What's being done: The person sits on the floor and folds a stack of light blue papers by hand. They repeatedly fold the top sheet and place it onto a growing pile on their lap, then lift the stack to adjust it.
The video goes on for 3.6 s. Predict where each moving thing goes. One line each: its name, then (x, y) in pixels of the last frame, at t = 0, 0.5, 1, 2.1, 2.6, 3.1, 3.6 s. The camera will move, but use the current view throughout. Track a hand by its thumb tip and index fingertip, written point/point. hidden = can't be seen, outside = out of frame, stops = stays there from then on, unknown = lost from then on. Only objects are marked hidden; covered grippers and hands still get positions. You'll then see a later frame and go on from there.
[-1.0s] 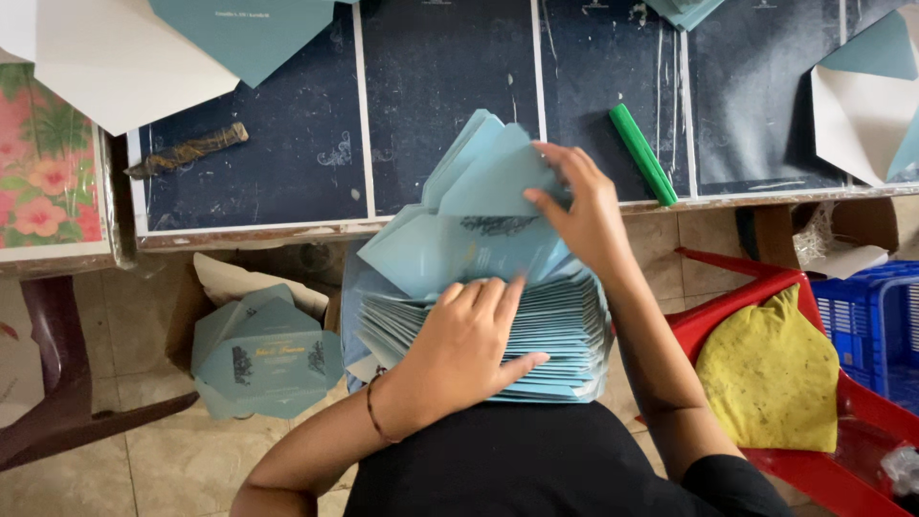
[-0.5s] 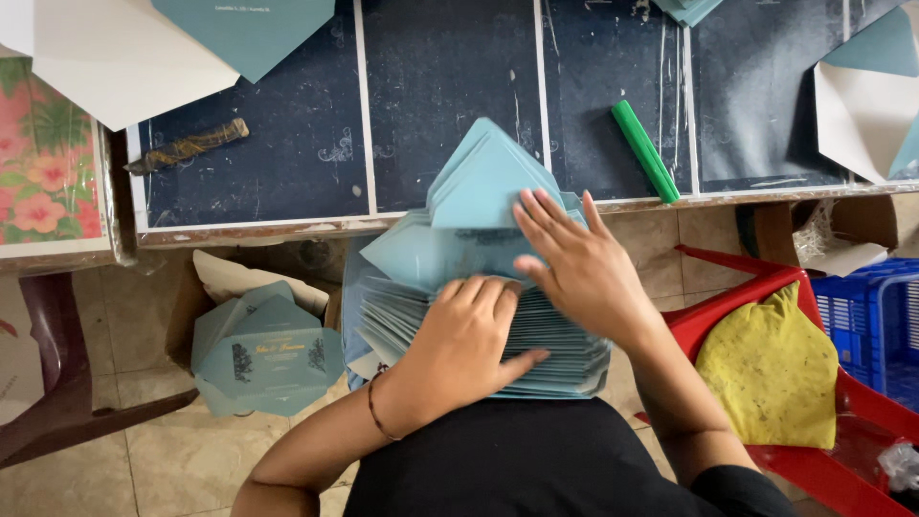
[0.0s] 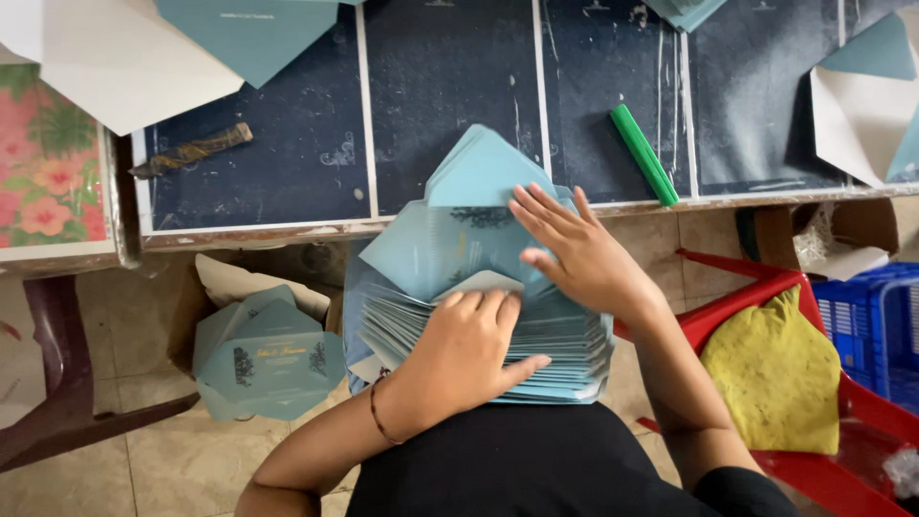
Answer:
stack of light blue paper envelopes: (485, 297) (488, 299) (485, 297) (491, 300) (493, 296) (487, 275) (570, 115)
left hand: (540, 365)/(520, 296) (548, 367)/(517, 293) (547, 368)/(525, 284) (551, 363)/(535, 269) (495, 355)/(511, 236) (506, 307)/(484, 235) (541, 50)/(548, 58)
right hand: (518, 258)/(507, 205) (543, 241)/(548, 200) (539, 170)/(549, 147) (525, 225)/(507, 180) (515, 275)/(511, 245) (508, 294)/(512, 227) (541, 164)/(614, 85)

